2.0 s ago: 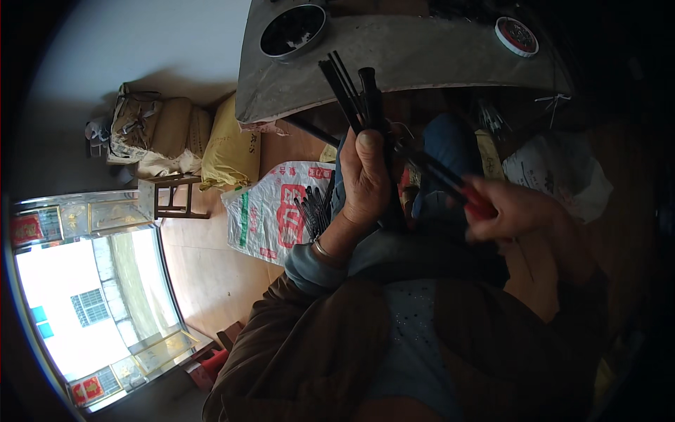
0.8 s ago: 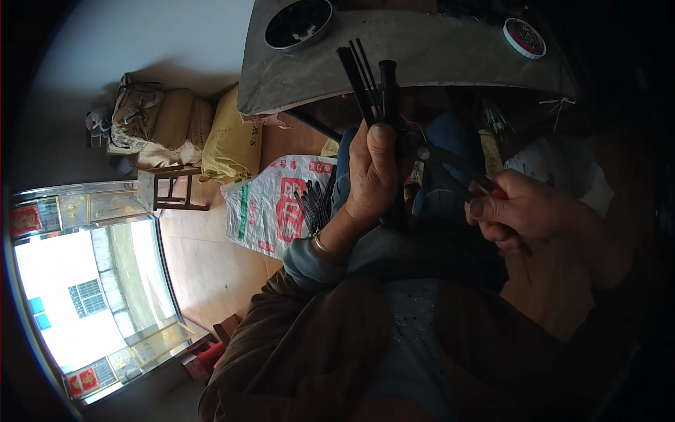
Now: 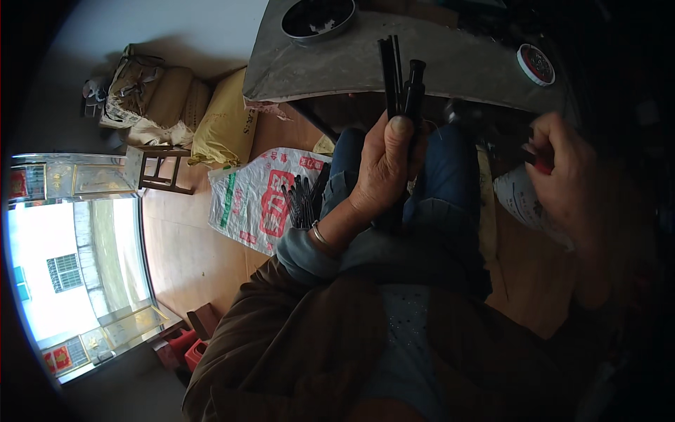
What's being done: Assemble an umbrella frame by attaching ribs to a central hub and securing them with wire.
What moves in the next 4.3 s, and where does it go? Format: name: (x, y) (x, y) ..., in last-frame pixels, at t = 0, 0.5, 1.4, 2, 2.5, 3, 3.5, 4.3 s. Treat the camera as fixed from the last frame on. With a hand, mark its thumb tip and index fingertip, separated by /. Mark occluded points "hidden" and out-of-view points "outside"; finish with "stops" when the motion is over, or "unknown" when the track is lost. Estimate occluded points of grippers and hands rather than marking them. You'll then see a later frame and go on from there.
black umbrella frame with ribs: (403, 132) (406, 129) (403, 136) (401, 172) (377, 137) (382, 131) (382, 132) (397, 131)
red-handled pincers: (496, 137) (485, 131) (484, 135) (477, 170) (459, 138) (428, 129) (434, 139) (444, 109)
left hand: (397, 118)/(426, 130) (404, 116)/(427, 110) (390, 101)/(425, 128) (393, 162)/(420, 194) (346, 126)/(406, 143) (371, 113)/(396, 99) (377, 117)/(396, 113) (381, 102)/(417, 118)
right hand: (532, 146)/(540, 140) (532, 135)/(532, 137) (516, 126)/(532, 125) (497, 142)/(518, 142) (469, 143)/(472, 114) (399, 145)/(399, 131) (399, 150)/(400, 137) (418, 130)/(429, 108)

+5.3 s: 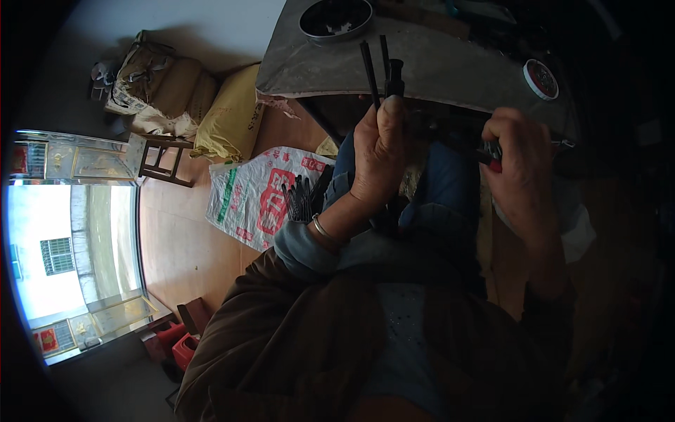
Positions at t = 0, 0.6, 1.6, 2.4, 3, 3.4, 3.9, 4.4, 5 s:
black umbrella frame with ribs: (392, 131) (405, 137) (407, 136) (398, 134) (402, 133) (402, 127) (401, 125) (392, 120) (419, 114)
red-handled pincers: (459, 141) (450, 181) (451, 187) (446, 189) (450, 190) (449, 180) (446, 178) (535, 109) (538, 60)
left hand: (392, 97)/(409, 121) (405, 104)/(417, 123) (380, 98)/(424, 127) (388, 97)/(421, 128) (392, 92)/(423, 124) (390, 85)/(427, 127) (391, 83)/(425, 125) (378, 70)/(405, 101) (411, 72)/(436, 108)
right hand: (486, 153)/(494, 136) (463, 235)/(448, 213) (466, 240)/(454, 224) (478, 219)/(461, 234) (453, 218)/(441, 217) (459, 204)/(438, 210) (450, 194)/(443, 226) (539, 122)/(542, 105) (539, 68)/(544, 67)

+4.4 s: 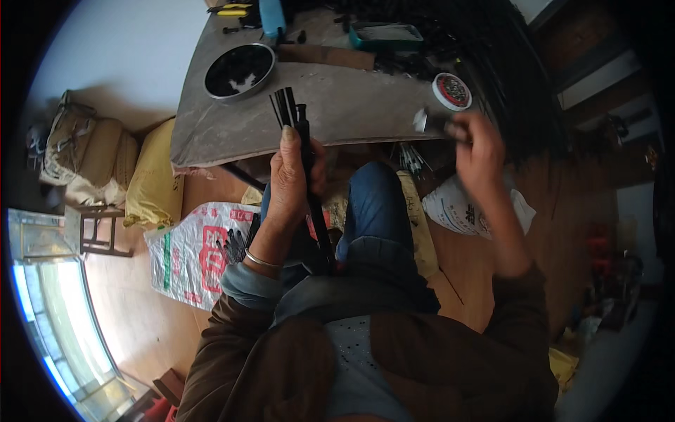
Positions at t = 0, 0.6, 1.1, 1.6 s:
black umbrella frame with ribs: (307, 174) (332, 163) (325, 174) (321, 179)
red-handled pincers: (448, 128) (449, 73) (455, 53) (471, 68)
left hand: (287, 128)/(318, 151) (319, 123)/(349, 151) (313, 129)/(347, 156) (306, 143)/(342, 165)
right hand: (454, 139)/(455, 122) (450, 81)/(455, 78) (457, 67)/(462, 69) (457, 70)/(459, 81)

